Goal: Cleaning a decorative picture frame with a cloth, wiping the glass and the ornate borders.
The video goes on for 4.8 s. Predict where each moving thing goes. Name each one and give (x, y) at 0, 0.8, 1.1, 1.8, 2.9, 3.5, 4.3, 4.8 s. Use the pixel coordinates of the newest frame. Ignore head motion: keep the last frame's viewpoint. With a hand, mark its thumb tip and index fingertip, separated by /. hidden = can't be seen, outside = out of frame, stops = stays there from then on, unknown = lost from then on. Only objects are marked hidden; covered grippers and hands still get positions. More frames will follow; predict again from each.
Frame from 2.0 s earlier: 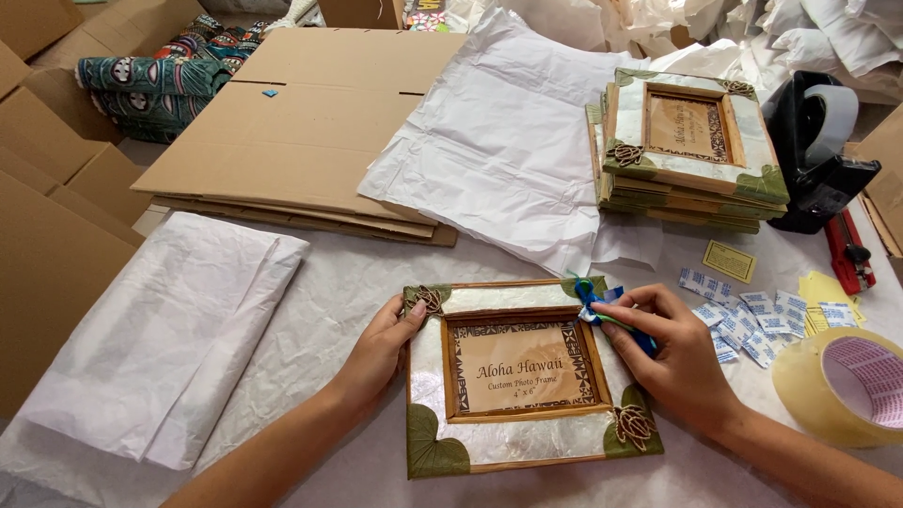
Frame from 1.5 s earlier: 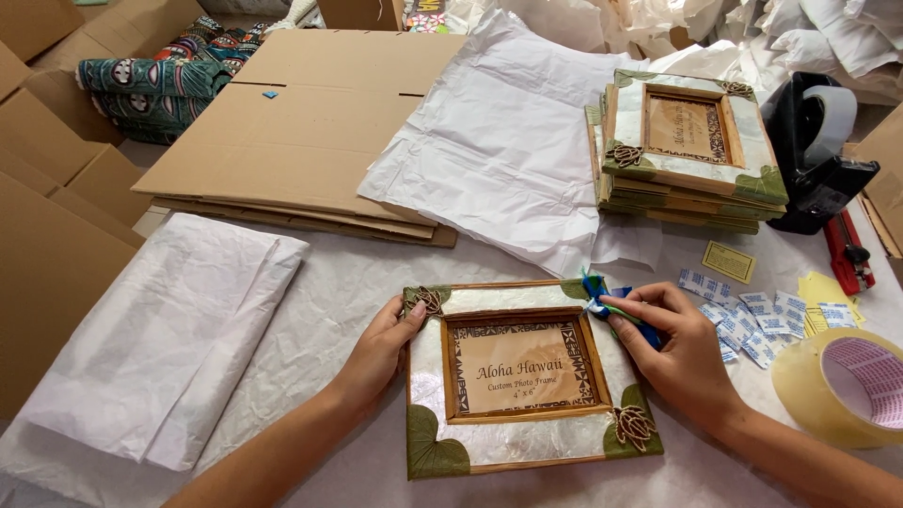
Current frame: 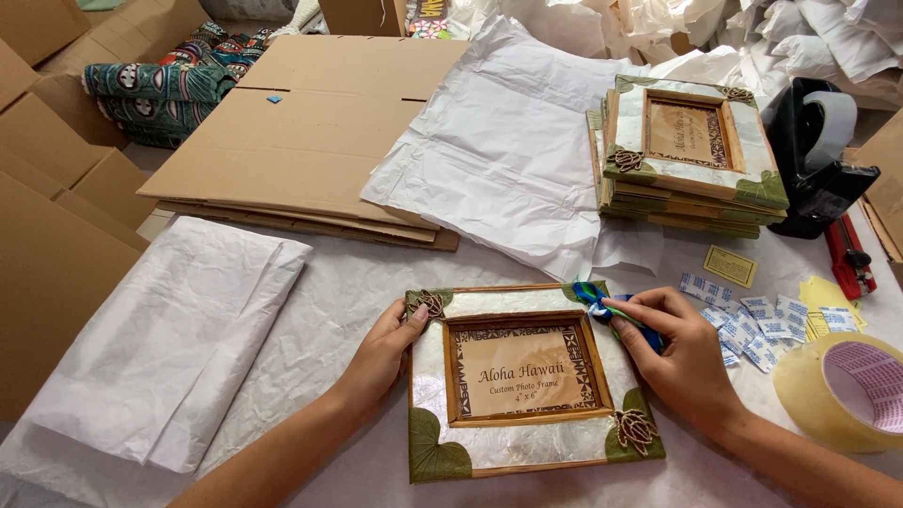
blue, green and white cloth: (607, 308) (595, 313) (600, 309) (588, 328) (606, 310) (605, 340) (606, 380) (609, 349)
right hand: (616, 324)/(605, 297) (610, 338)/(595, 308) (615, 332)/(601, 302) (602, 351)/(582, 326) (630, 333)/(616, 305) (632, 368)/(609, 342) (631, 404)/(606, 388) (634, 367)/(614, 346)

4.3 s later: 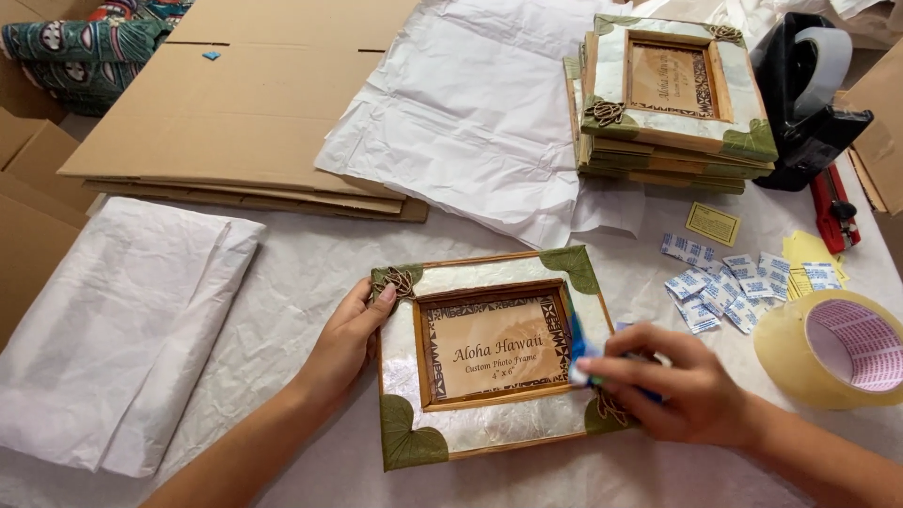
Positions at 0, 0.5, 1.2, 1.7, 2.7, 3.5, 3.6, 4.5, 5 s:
blue, green and white cloth: (584, 356) (587, 321) (578, 353) (598, 317) (602, 321) (602, 316) (607, 311) (605, 319) (624, 291)
right hand: (609, 379)/(583, 364) (613, 338)/(592, 318) (603, 376)/(584, 361) (606, 335)/(602, 316) (608, 344)/(597, 329) (603, 349)/(590, 331) (611, 338)/(595, 325) (619, 345)/(596, 329) (627, 317)/(611, 300)

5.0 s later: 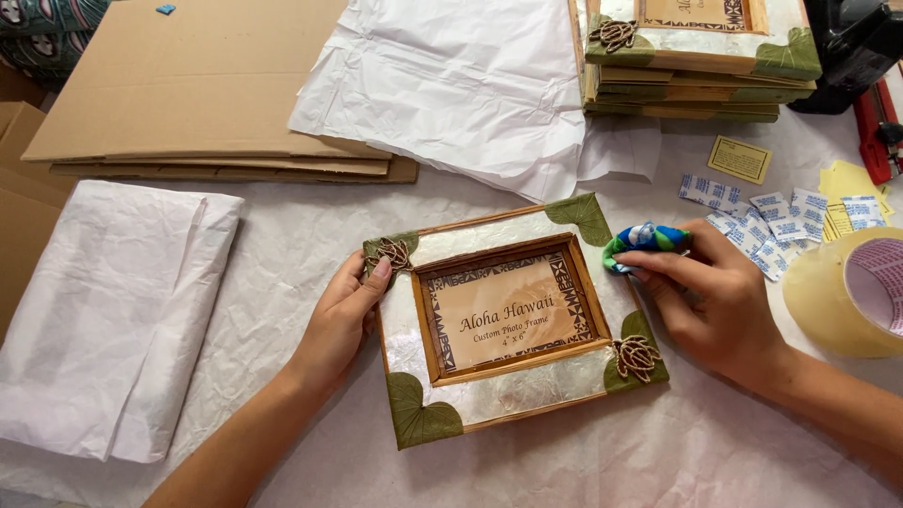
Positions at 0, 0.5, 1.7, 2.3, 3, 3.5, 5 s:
blue, green and white cloth: (639, 243) (619, 278) (634, 251) (642, 249) (638, 249) (619, 280) (621, 274)
right hand: (642, 271)/(624, 254) (639, 300)/(609, 282) (645, 274)/(620, 263) (656, 272)/(629, 261) (660, 271)/(625, 259) (633, 302)/(608, 286) (640, 292)/(610, 281)

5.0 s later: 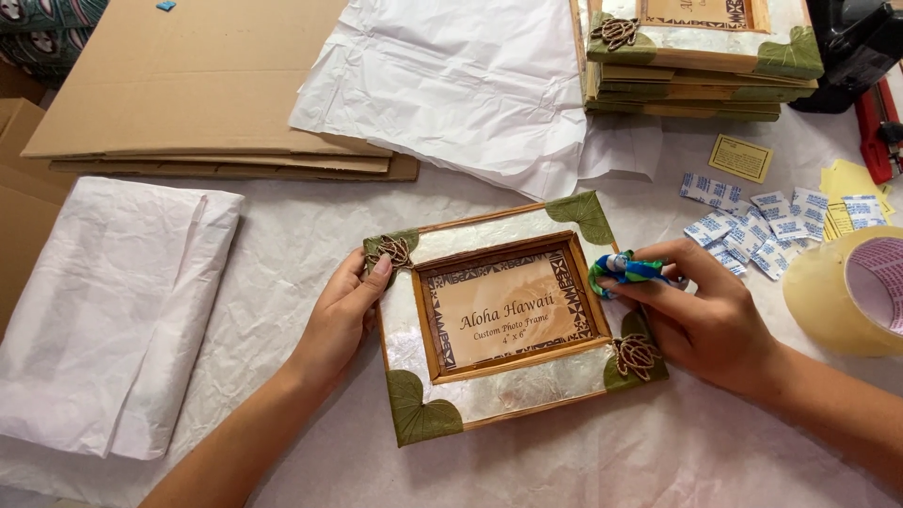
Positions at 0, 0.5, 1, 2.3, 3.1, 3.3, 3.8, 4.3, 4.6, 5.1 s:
blue, green and white cloth: (621, 271) (632, 253) (630, 264) (622, 271) (645, 258) (651, 252) (677, 260) (676, 249) stops
left hand: (389, 259)/(409, 248) (388, 259)/(409, 251) (389, 259)/(409, 248) (391, 258)/(410, 246) (382, 254)/(384, 228) (380, 258)/(377, 228) (387, 264)/(407, 220) stops
right hand: (640, 289)/(610, 278) (637, 278)/(617, 263) (657, 281)/(621, 275) (641, 293)/(609, 280) (672, 273)/(633, 268) (672, 269)/(637, 266) (680, 280)/(660, 276) (684, 266)/(655, 263) stops

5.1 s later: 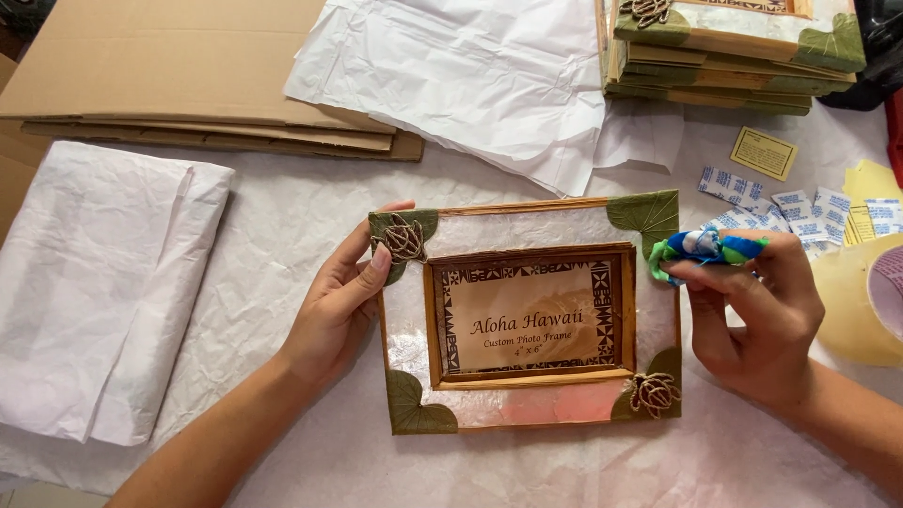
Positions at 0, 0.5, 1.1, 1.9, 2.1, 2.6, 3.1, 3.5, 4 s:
Aloha Hawaii picture frame with green corners: (531, 316) (531, 316) (532, 316) (531, 315) (530, 314) (474, 280) (458, 222) (447, 228) (456, 231)
blue, green and white cloth: (701, 250) (712, 279) (691, 264) (682, 265) (688, 259) (655, 279) (513, 153) (459, 116) (473, 91)
left hand: (388, 252)/(412, 207) (388, 254)/(410, 205) (389, 252)/(412, 206) (389, 248)/(413, 205) (388, 249)/(412, 206) (326, 195)/(354, 206) (323, 178)/(330, 142) (313, 187)/(325, 143) (316, 186)/(335, 148)
right hand: (702, 267)/(677, 263) (709, 296)/(689, 296) (692, 283)/(671, 279) (695, 283)/(670, 278) (707, 278)/(676, 272) (668, 295)/(641, 294) (520, 184)/(492, 177) (478, 148)/(450, 136) (498, 133)/(459, 123)

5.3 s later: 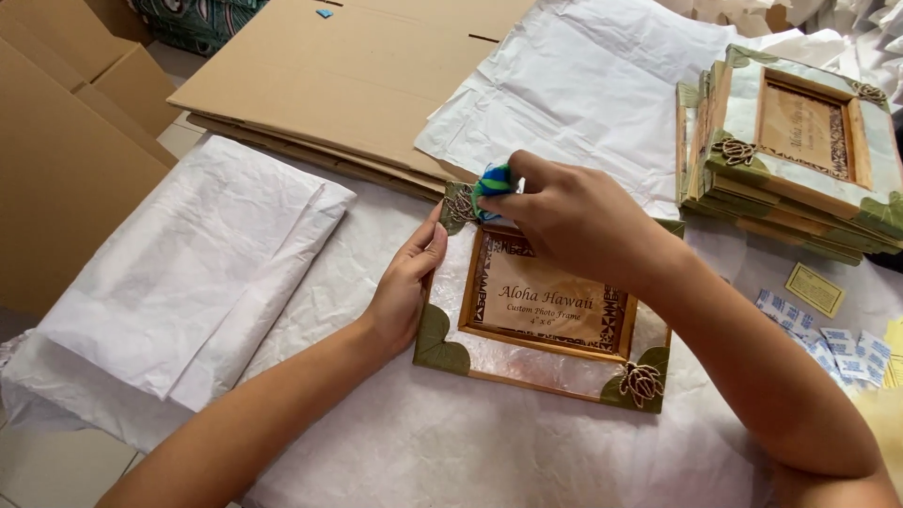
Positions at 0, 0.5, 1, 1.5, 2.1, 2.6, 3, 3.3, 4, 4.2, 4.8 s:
Aloha Hawaii picture frame with green corners: (546, 294) (549, 294) (546, 296) (546, 296) (547, 297) (550, 299) (548, 300) (552, 301) (557, 306) (555, 307) (563, 311)
blue, green and white cloth: (492, 189) (540, 193) (475, 186) (512, 195) (484, 178) (491, 200) (505, 208) (481, 180) (475, 205) (467, 210) (475, 236)
left hand: (445, 226)/(458, 196) (444, 230)/(452, 198) (441, 230)/(454, 197) (442, 232)/(456, 198) (444, 233)/(457, 196) (445, 234)/(461, 196) (445, 233)/(462, 199) (447, 235)/(456, 205) (448, 239)/(460, 205) (441, 225)/(477, 202) (469, 242)/(483, 225)
right hand: (529, 213)/(483, 201) (555, 221)/(526, 210) (495, 206)/(470, 193) (541, 221)/(508, 216) (502, 202)/(479, 184) (523, 227)/(521, 230) (545, 240)/(536, 244) (491, 209)/(481, 187) (481, 216)/(502, 236) (470, 251)/(455, 221) (664, 293)/(725, 225)

